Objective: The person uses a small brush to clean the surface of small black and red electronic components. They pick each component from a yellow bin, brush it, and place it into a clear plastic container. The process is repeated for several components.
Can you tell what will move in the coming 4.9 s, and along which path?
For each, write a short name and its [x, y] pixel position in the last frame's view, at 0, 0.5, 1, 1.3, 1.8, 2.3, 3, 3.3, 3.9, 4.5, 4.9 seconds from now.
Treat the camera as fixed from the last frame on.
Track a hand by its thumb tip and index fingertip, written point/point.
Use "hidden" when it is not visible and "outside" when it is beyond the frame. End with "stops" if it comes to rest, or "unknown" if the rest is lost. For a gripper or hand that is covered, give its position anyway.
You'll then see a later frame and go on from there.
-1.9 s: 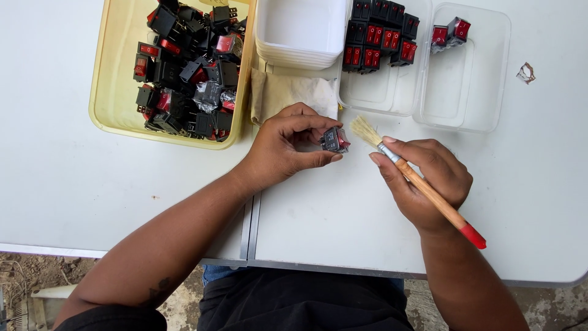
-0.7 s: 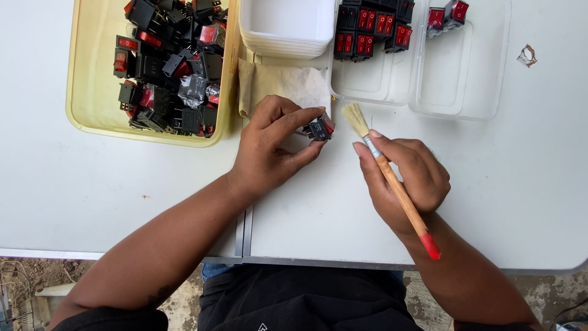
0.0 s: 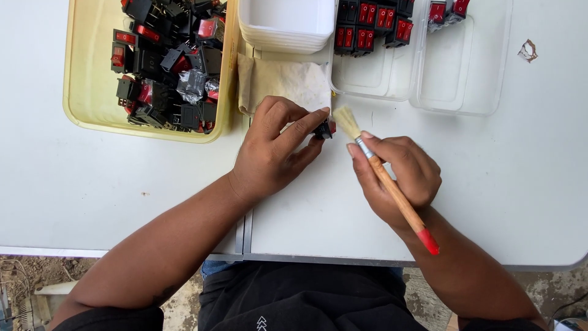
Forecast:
wooden brush with red tip: [386, 180] [365, 205] [374, 191] [379, 185] [370, 201] [390, 176] [392, 173] [401, 172] [391, 180] [376, 195] [393, 175]
right hand: [355, 150]/[366, 139] [335, 176]/[338, 168] [341, 161]/[348, 154] [346, 156]/[355, 147] [338, 173]/[340, 164] [358, 147]/[367, 136] [358, 144]/[365, 133] [365, 142]/[374, 131] [354, 151]/[361, 140] [340, 169]/[342, 159] [355, 147]/[360, 138]

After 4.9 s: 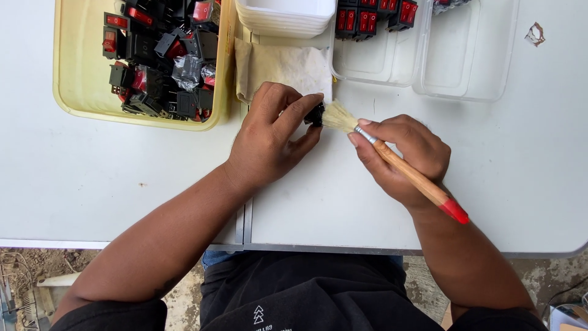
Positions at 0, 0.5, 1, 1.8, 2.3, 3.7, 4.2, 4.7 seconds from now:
wooden brush with red tip: [397, 162] [380, 181] [396, 163] [371, 184] [396, 158] [366, 194] [392, 160] [372, 192]
right hand: [357, 134]/[362, 124] [343, 153]/[346, 143] [358, 137]/[363, 124] [334, 157]/[339, 148] [361, 127]/[372, 116] [327, 166]/[327, 157] [358, 131]/[365, 122] [335, 161]/[336, 155]

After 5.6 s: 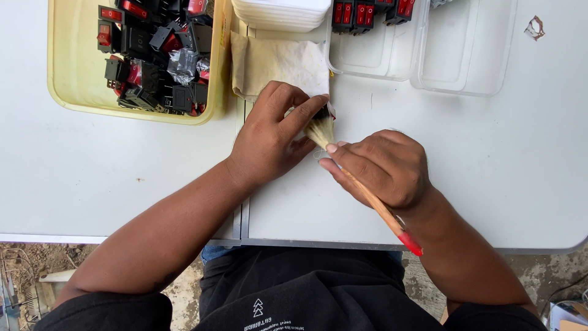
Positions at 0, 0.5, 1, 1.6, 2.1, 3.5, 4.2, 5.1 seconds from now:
black and red rocker switch: [322, 112] [320, 115] [319, 116] [319, 112] [316, 113] [323, 122] [327, 120] [341, 140]
wooden brush with red tip: [364, 189] [385, 161] [351, 197] [359, 190] [392, 161] [416, 156] [458, 137] [389, 160]
left hand: [314, 120]/[325, 97] [312, 117]/[324, 96] [310, 119]/[320, 96] [309, 118]/[321, 94] [307, 114]/[319, 91] [317, 122]/[327, 103] [323, 131]/[328, 102] [330, 154]/[348, 127]
right hand: [330, 155]/[329, 149] [358, 130]/[365, 124] [321, 160]/[320, 158] [327, 158]/[328, 152] [360, 129]/[365, 119] [361, 134]/[366, 124] [410, 101]/[417, 102] [348, 153]/[353, 126]

